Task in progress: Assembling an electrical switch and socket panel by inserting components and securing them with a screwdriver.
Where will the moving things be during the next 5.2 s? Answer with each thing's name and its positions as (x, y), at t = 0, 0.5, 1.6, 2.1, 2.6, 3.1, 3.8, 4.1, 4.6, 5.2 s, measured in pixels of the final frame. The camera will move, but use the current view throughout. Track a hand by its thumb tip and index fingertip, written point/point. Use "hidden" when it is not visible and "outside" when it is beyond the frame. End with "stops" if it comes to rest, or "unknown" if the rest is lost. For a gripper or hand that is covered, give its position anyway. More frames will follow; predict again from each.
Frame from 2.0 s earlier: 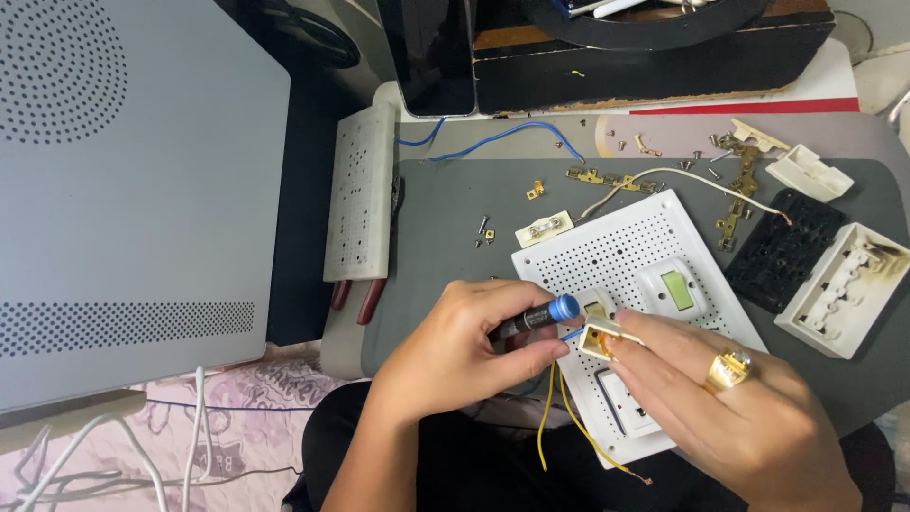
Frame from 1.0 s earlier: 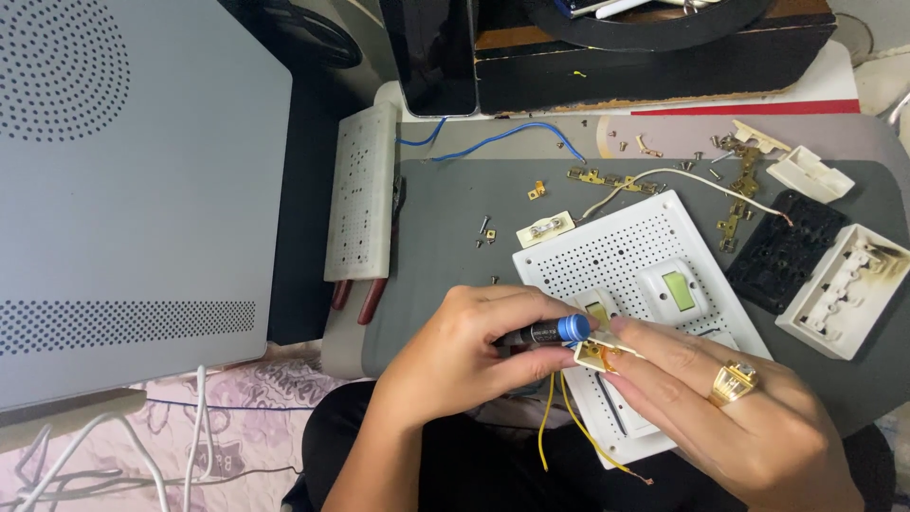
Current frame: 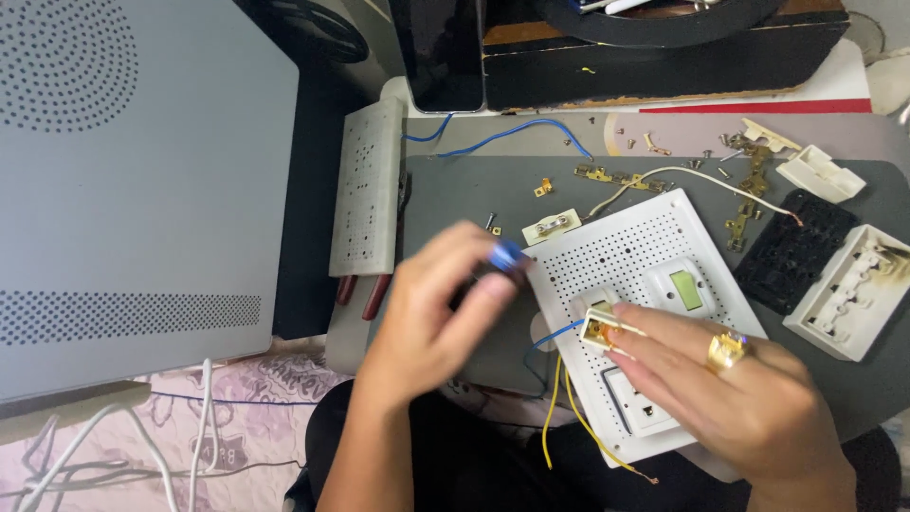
black screwdriver with blue cap: (486, 270) (455, 235) (500, 285) (516, 289) (535, 309) hidden hidden hidden hidden (523, 303)
cream plastic fuse holder base: (609, 330) (599, 322) (597, 323) (599, 322) (600, 319) (605, 317) (605, 319) (600, 334) (601, 318) (626, 322)
left hand: (506, 281)/(520, 268) (447, 219)/(454, 216) (472, 279)/(449, 230) (497, 285)/(478, 239) (540, 321)/(529, 278) (564, 331)/(578, 313) (597, 347)/(593, 286) (587, 349)/(594, 304) (564, 318)/(584, 277) (555, 310)/(559, 300)
right hand: (614, 356)/(612, 334) (610, 337)/(603, 326) (604, 339)/(600, 326) (606, 340)/(604, 328) (608, 343)/(610, 332) (602, 334)/(598, 318) (612, 334)/(615, 331) (607, 334)/(612, 323) (603, 336)/(594, 317) (629, 335)/(633, 324)

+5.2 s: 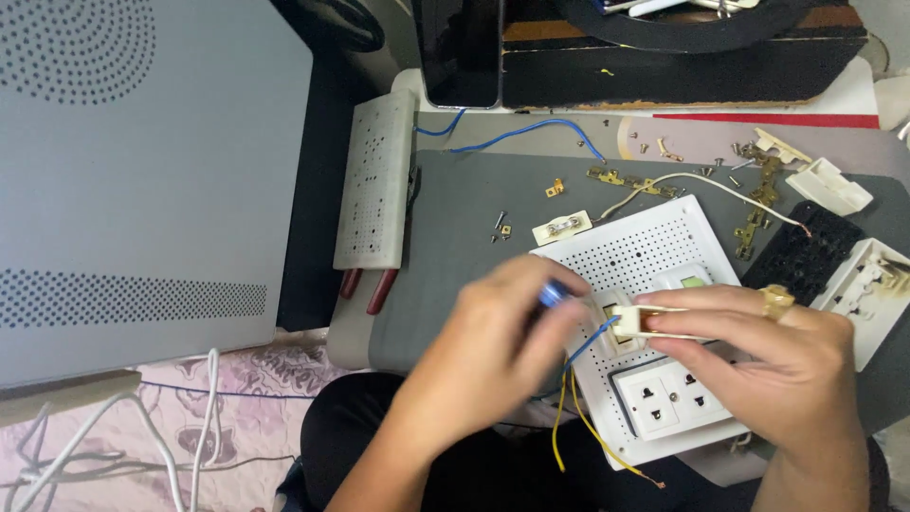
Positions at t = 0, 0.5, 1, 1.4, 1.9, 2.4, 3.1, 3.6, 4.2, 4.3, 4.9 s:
black screwdriver with blue cap: (546, 300) (560, 322) (564, 340) (584, 350) (575, 355) (578, 364) (569, 354) (565, 354) (554, 330) (546, 320) (564, 343)
cream plastic fuse holder base: (644, 323) (655, 329) (653, 342) (665, 342) (668, 347) (669, 347) (673, 350) (673, 354) (671, 339) (669, 335) (664, 346)
short blue wire: (587, 343) (615, 320) (615, 334) (629, 333) (633, 339) (633, 344) (628, 343) (623, 342) (605, 322) (592, 308) (605, 342)
brass terminal clip: hidden (648, 334) (642, 352) hidden hidden hidden (677, 355) (682, 359) (674, 344) (668, 337) (666, 345)
left hand: (580, 308)/(581, 299) (610, 325)/(602, 333) (608, 341)/(605, 340) (616, 344)/(614, 340) (620, 352)/(617, 343) (626, 357)/(615, 351) (624, 357)/(645, 330) (602, 355)/(624, 338) (589, 333)/(594, 327) (580, 321)/(582, 311) (629, 359)/(630, 326)
right hand: (646, 337)/(652, 325) (655, 341)/(655, 331) (660, 361)/(655, 351) (675, 355)/(660, 343) (683, 359)/(669, 347) (675, 359)/(663, 351) (680, 366)/(668, 355) (672, 375)/(674, 360) (665, 346)/(669, 347) (666, 342)/(664, 340) (658, 357)/(658, 346)

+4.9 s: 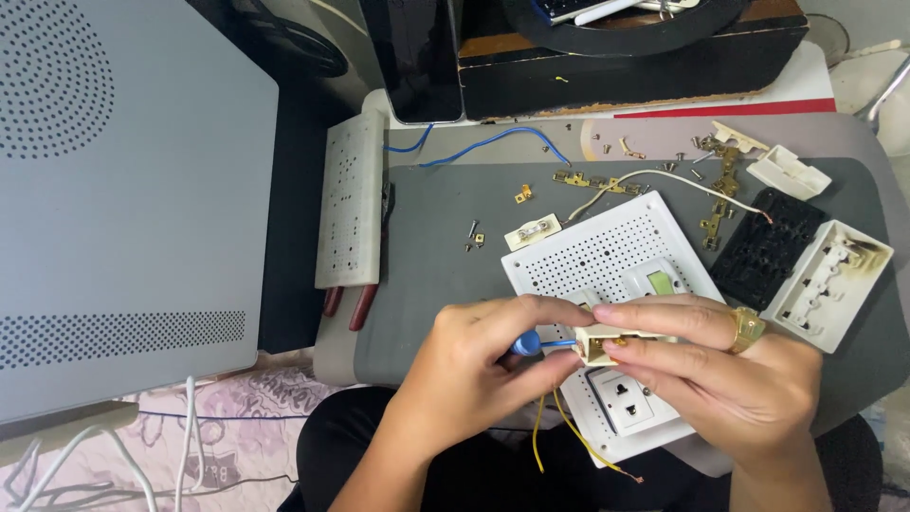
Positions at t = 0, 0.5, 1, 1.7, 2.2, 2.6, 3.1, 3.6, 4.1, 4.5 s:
black screwdriver with blue cap: (519, 348) (521, 353) (523, 374) (523, 373) (518, 363) (521, 346) (512, 347) (518, 343) (514, 344) (525, 354)
cream plastic fuse holder base: (614, 344) (627, 349) (629, 361) (629, 359) (624, 351) (628, 335) (626, 332) (632, 320) (642, 316) (644, 316)
short blue wire: (557, 344) (561, 353) (563, 370) (564, 367) (559, 359) (562, 343) (564, 326) (573, 320) (585, 317) (597, 321)
brass terminal clip: (616, 343) (618, 346) (639, 359) (623, 364) (617, 355) (622, 339) (621, 337) (635, 323) (653, 313) (650, 314)
left hand: (581, 359)/(579, 327) (589, 365)/(586, 332) (592, 377)/(591, 345) (593, 377)/(589, 340) (594, 367)/(584, 337) (597, 396)/(573, 326) (554, 330)/(569, 320) (551, 332)/(568, 318) (576, 329)/(570, 322) (585, 342)/(586, 339)
right hand: (610, 355)/(608, 344) (608, 366)/(608, 349) (631, 380)/(629, 362) (644, 366)/(636, 364) (640, 356)/(632, 356) (655, 343)/(634, 341) (651, 340)/(634, 343) (663, 322)/(646, 326) (686, 316)/(680, 314) (682, 323)/(684, 320)

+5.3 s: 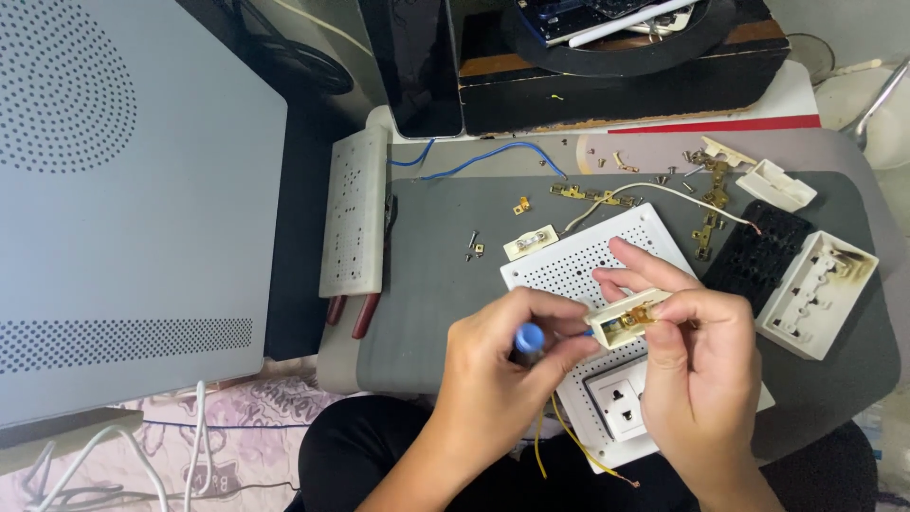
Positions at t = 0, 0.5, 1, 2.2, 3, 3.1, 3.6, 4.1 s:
black screwdriver with blue cap: (525, 346) (533, 346) (568, 377) (515, 365) (541, 398) (543, 398) (530, 348) (529, 347)
cream plastic fuse holder base: (628, 319) (636, 326) (614, 340) (601, 355) (602, 375) (604, 375) (602, 375) (628, 348)
short blue wire: (584, 333) (616, 339) hidden (575, 399) (602, 405) (603, 406) (604, 412) (611, 392)
brass terminal clip: (636, 316) (656, 306) (621, 310) (612, 328) (624, 348) (625, 348) (602, 330) (594, 336)
left hand: (597, 347)/(579, 318) (608, 355)/(588, 328) (611, 356)/(621, 325) (592, 340)/(586, 328) (614, 363)/(598, 346) (614, 367)/(607, 347) (607, 357)/(593, 324) (593, 342)/(593, 327)
right hand: (660, 324)/(661, 317) (682, 319)/(682, 324) (644, 322)/(647, 326) (642, 338)/(639, 334) (653, 377)/(631, 358) (649, 381)/(628, 359) (623, 341)/(619, 327) (592, 345)/(618, 327)

